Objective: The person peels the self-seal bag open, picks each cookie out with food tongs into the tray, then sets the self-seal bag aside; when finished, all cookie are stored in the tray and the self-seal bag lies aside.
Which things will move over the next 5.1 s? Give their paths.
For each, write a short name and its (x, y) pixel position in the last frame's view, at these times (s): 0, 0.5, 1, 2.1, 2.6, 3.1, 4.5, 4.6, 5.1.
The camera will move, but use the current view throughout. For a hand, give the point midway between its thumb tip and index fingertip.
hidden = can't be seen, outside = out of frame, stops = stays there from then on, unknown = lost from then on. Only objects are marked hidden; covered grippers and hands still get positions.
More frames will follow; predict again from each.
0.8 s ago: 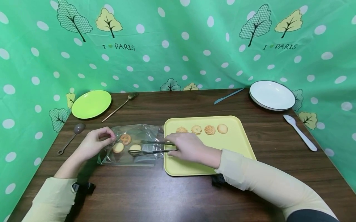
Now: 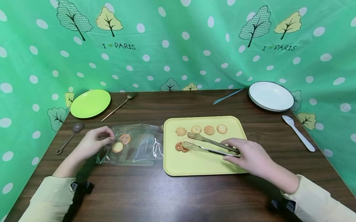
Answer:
metal food tongs: (211, 146) (220, 148) (189, 143) (150, 139) (148, 138) (144, 138) (162, 140) (169, 140) (222, 145)
pale round cookie: (189, 142) (196, 145) stops
brown pretzel-shaped cookie: (125, 139) (125, 139) (125, 139) (125, 139) (125, 139) (124, 136) (144, 141) (149, 141) (196, 139)
right hand: (228, 152) (235, 153) (206, 146) (160, 142) (163, 141) (156, 141) (180, 144) (187, 145) (238, 152)

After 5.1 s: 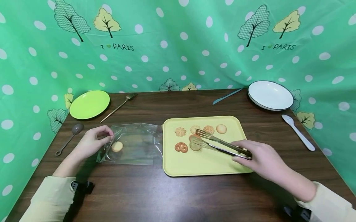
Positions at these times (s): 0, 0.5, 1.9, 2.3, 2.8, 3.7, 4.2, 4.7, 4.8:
metal food tongs: (221, 146) (236, 150) (146, 145) (137, 146) (137, 145) (190, 137) (244, 147) (251, 152) (251, 152)
brown pretzel-shaped cookie: (195, 139) (211, 143) stops
pale round cookie: (117, 146) (117, 146) (117, 146) (117, 146) (118, 146) (166, 135) (217, 139) (225, 142) (225, 142)
right hand: (238, 153) (253, 158) (162, 146) (154, 147) (155, 147) (209, 143) (260, 157) (268, 163) (269, 163)

